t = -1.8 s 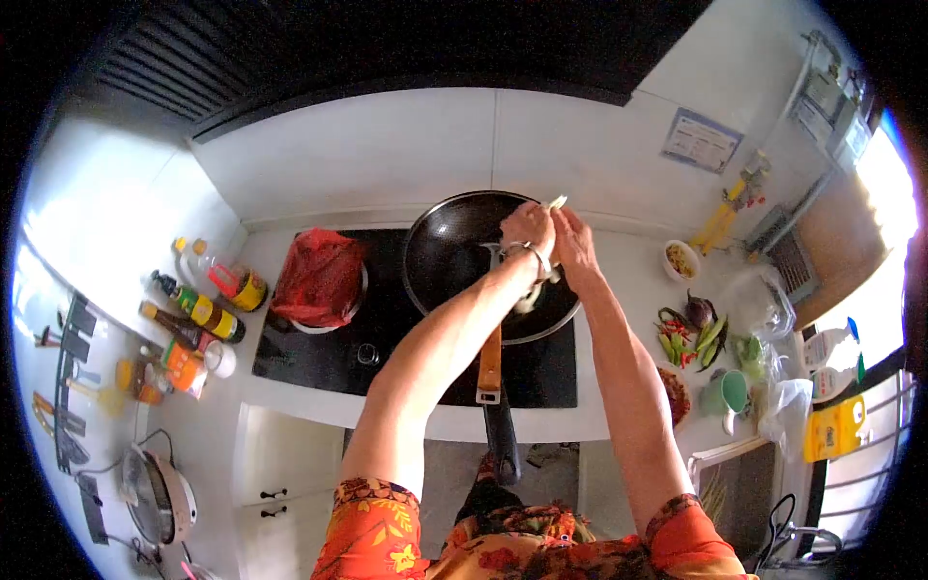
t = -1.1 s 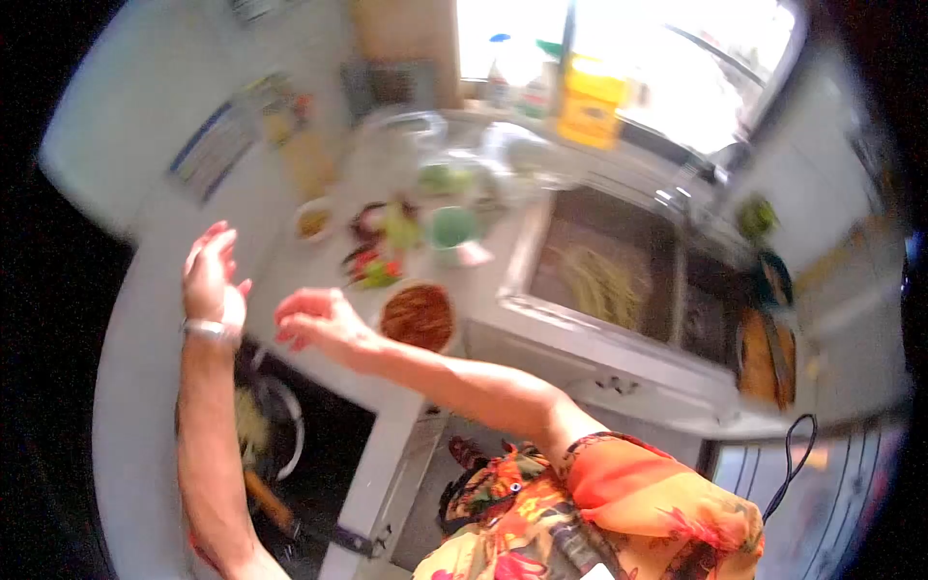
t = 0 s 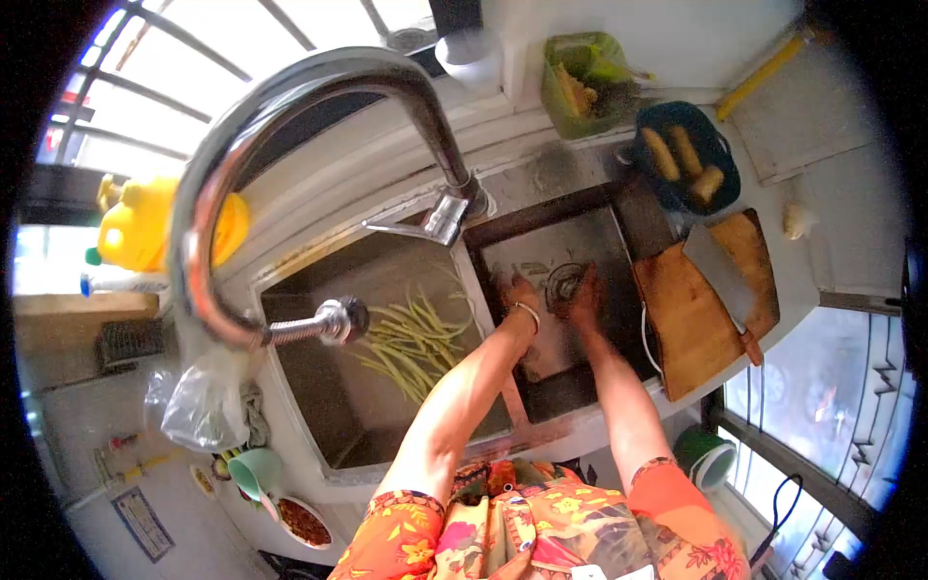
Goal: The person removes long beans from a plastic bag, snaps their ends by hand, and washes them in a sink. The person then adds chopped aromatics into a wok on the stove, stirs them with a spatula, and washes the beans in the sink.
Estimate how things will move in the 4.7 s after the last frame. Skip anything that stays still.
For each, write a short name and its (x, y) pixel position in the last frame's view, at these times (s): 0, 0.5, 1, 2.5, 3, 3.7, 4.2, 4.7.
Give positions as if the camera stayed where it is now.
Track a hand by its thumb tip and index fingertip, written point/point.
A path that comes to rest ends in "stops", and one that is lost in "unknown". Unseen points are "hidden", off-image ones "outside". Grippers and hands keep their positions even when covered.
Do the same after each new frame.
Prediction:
small handful of pale chopped vegetable slices: (548, 278) (545, 272) (545, 269) (538, 269) (510, 253) (500, 252) (490, 257) (533, 275)
left hand: (522, 268)/(516, 272) (538, 257)/(532, 265) (528, 250)/(537, 255) (521, 240)/(537, 251) (497, 219)/(506, 230) (490, 220)/(496, 230) (479, 226)/(483, 233) (521, 234)/(544, 244)
right hand: (554, 305)/(590, 265) (553, 269)/(556, 246) (552, 268)/(553, 250) (530, 283)/(527, 258) (561, 231)/(569, 227) (601, 261)/(603, 251) (491, 282)/(490, 272) (533, 281)/(537, 258)

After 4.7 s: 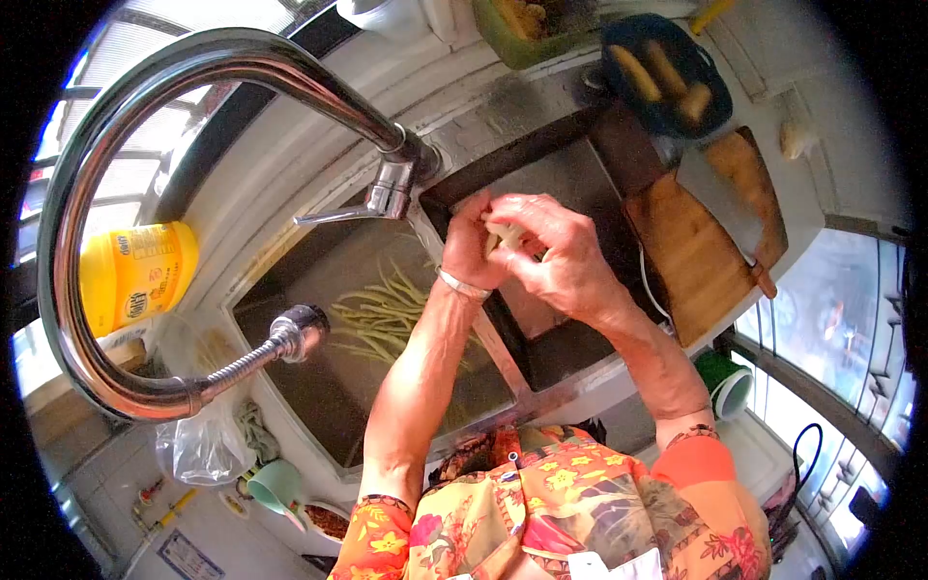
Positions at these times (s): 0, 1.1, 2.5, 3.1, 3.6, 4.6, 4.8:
small handful of pale chopped vegetable slices: (503, 236) (517, 234) (505, 254) (550, 304) (306, 559) outside outside
left hand: (483, 189)/(512, 196) (497, 195)/(520, 209) (472, 220)/(483, 234) (494, 303)/(513, 319) outside outside outside
right hand: (502, 247)/(501, 220) (519, 250)/(508, 212) (612, 257)/(616, 240) (545, 288)/(541, 284) (541, 270)/(534, 248) (494, 284)/(502, 262) (459, 371)/(454, 347)

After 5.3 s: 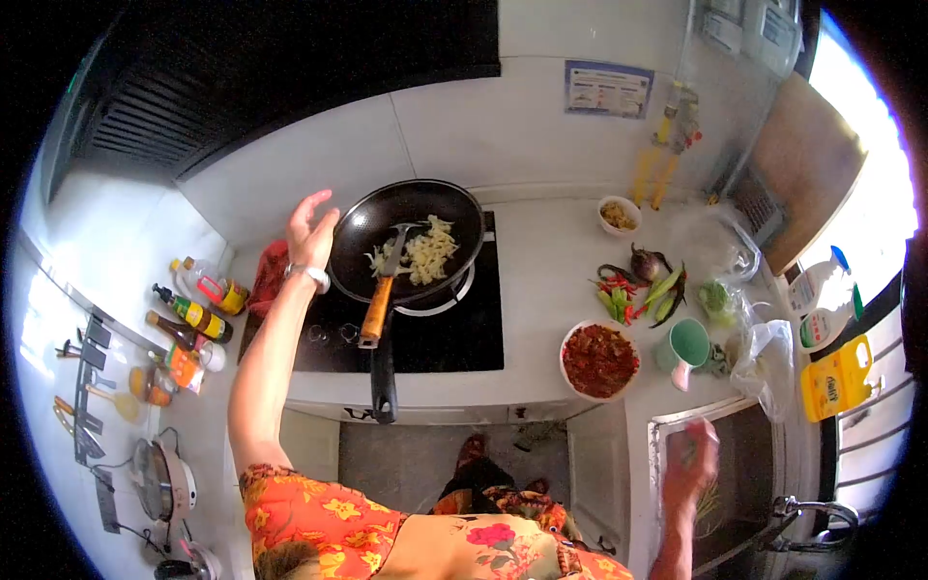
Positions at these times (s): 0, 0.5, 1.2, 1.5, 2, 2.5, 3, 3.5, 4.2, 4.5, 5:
metal spatula with wooden handle: (384, 280) (388, 278) (451, 227) (461, 254) (480, 220) (424, 247) (431, 273) (388, 241) (439, 197) (437, 232) (411, 229)
left hand: (333, 211)/(328, 196) (273, 368)/(275, 366) (289, 340)/(287, 337) (297, 334)/(297, 331) (289, 343)/(288, 340) (291, 347)/(290, 343) (299, 344)/(297, 339) (297, 344)/(295, 341) (307, 341)/(306, 336) (310, 336)/(309, 332) (313, 338)/(313, 333)
right hand: (683, 440)/(695, 424) (349, 311)/(366, 269) (450, 220)/(433, 198) (467, 265)/(447, 233) (475, 247)/(484, 240) (422, 264)/(430, 266) (434, 287)/(431, 261) (413, 237)/(374, 222) (446, 207)/(434, 184) (441, 249)/(448, 233) (416, 250)/(410, 223)

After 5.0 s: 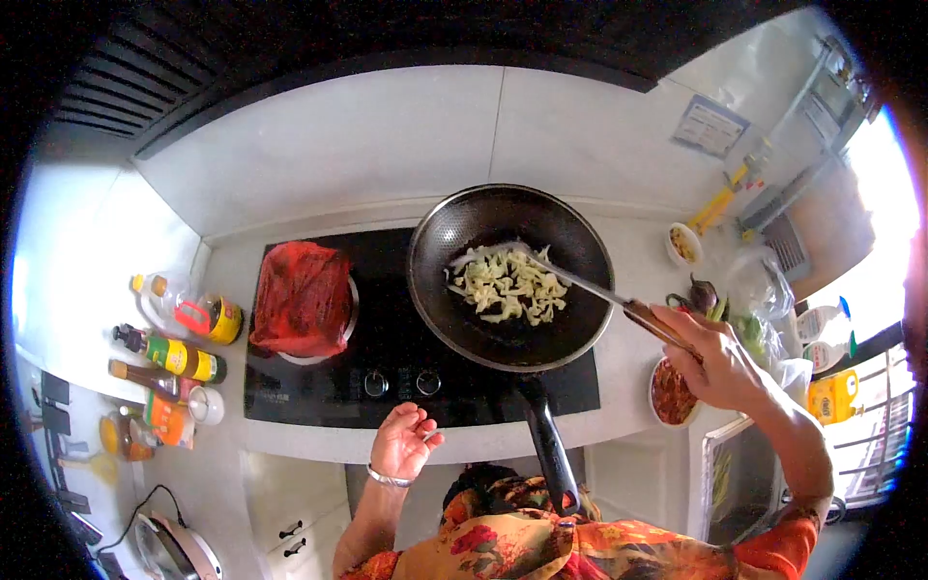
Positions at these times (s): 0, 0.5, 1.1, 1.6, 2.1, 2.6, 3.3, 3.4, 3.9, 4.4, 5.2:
metal spatula with wooden handle: (597, 290) (568, 263) (538, 320) (554, 361) (554, 361) hidden hidden hidden hidden hidden hidden
bunch of long green beans: (722, 478) (722, 478) (722, 478) (722, 478) (722, 478) (722, 478) (721, 476) (722, 471) (725, 469) (725, 469) (750, 484)
left hand: (413, 414)/(410, 407) (415, 422)/(410, 418) (462, 439)/(469, 439) (535, 490)/(546, 492) (737, 504)/(743, 499) (706, 453)/(697, 457) (719, 458)/(713, 453) (716, 465)/(709, 458) (716, 445)/(718, 458) (724, 448)/(713, 456) (752, 479)/(747, 477)
right hand: (668, 351)/(656, 312) (645, 312)/(618, 281) (531, 416)/(543, 354) (700, 467)/(717, 440) (735, 502)/(736, 496) (734, 497)/(733, 511) (724, 487)/(729, 491) (719, 483)/(725, 485) (740, 462)/(739, 466) (741, 478)/(740, 481) (765, 474)/(756, 469)

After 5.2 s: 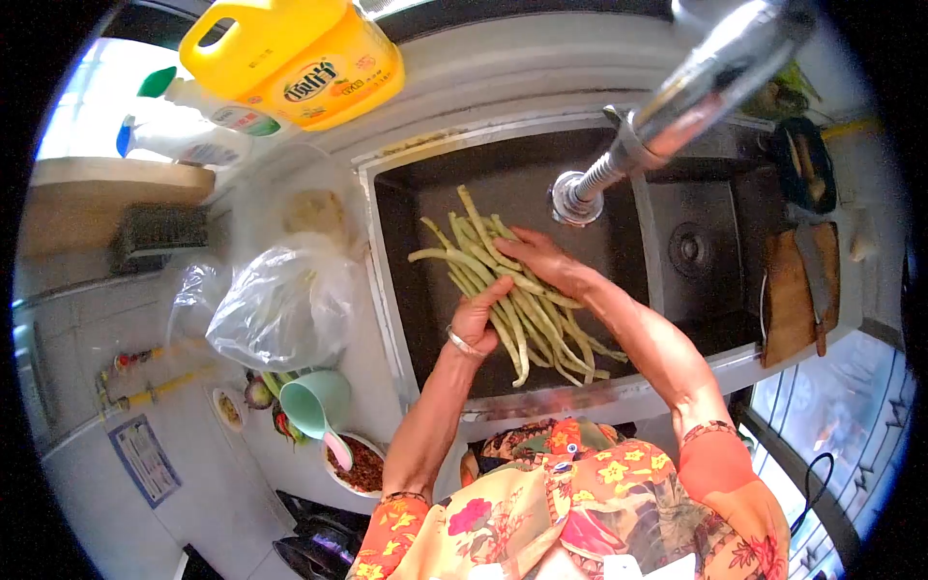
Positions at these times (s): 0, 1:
bunch of long green beans: (515, 293) (720, 275)
left hand: (505, 280)/(508, 264) (732, 257)/(728, 253)
right hand: (501, 239)/(494, 239) (741, 224)/(720, 206)

